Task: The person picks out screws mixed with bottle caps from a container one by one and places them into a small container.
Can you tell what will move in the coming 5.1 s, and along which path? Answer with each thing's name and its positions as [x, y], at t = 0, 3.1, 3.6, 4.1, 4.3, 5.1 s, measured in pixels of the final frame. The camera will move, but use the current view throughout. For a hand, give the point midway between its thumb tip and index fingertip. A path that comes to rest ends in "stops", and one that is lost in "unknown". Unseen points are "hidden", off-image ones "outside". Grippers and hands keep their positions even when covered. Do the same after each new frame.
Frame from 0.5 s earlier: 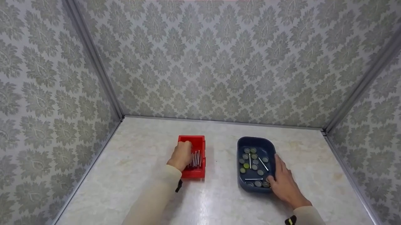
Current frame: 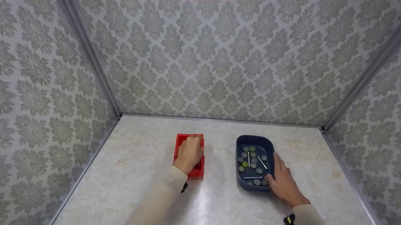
silver screw: [253, 178] hidden hidden hidden hidden [241, 157]
left hand: [200, 144] [255, 175] [254, 176] unknown

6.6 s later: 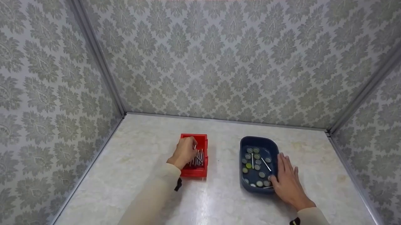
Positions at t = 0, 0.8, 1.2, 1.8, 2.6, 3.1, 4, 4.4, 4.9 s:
left hand: [194, 146] [201, 144] [216, 142] [240, 147] [256, 160] [257, 163] [258, 164] [258, 163] [255, 159]

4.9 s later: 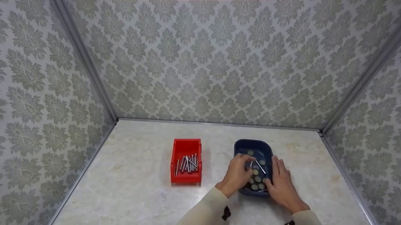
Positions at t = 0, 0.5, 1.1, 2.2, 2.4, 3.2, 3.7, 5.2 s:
silver screw: [251, 164] [241, 162] [233, 160] [215, 155] [212, 153] [190, 151] hidden hidden
left hand: [249, 162] [239, 159] [231, 159] [213, 154] [210, 151] [189, 148] [203, 145] [259, 170]

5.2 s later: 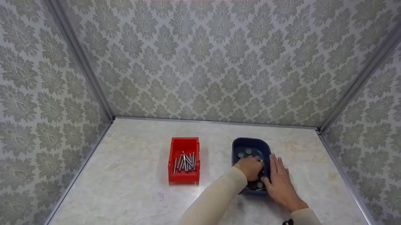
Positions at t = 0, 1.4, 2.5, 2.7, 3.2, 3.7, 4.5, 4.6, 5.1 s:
silver screw: hidden [261, 166] [252, 163] [249, 161] [240, 160] [233, 159] [218, 154] [215, 153] [203, 151]
left hand: [257, 168] [255, 162] [249, 161] [246, 161] [238, 159] [229, 159] [216, 154] [213, 153] [201, 150]

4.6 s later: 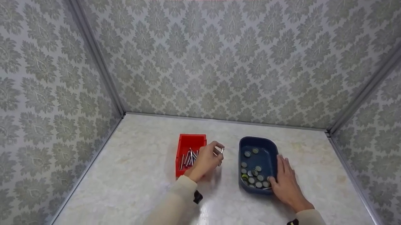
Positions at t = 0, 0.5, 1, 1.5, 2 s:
silver screw: [222, 151] [210, 148] [197, 146] [194, 148] [192, 151]
left hand: [220, 150] [208, 147] [195, 145] [191, 147] [190, 150]

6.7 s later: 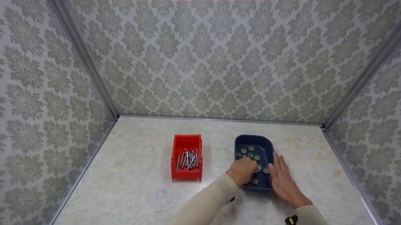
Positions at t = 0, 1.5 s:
silver screw: [257, 171] [238, 159]
left hand: [248, 169] [236, 159]

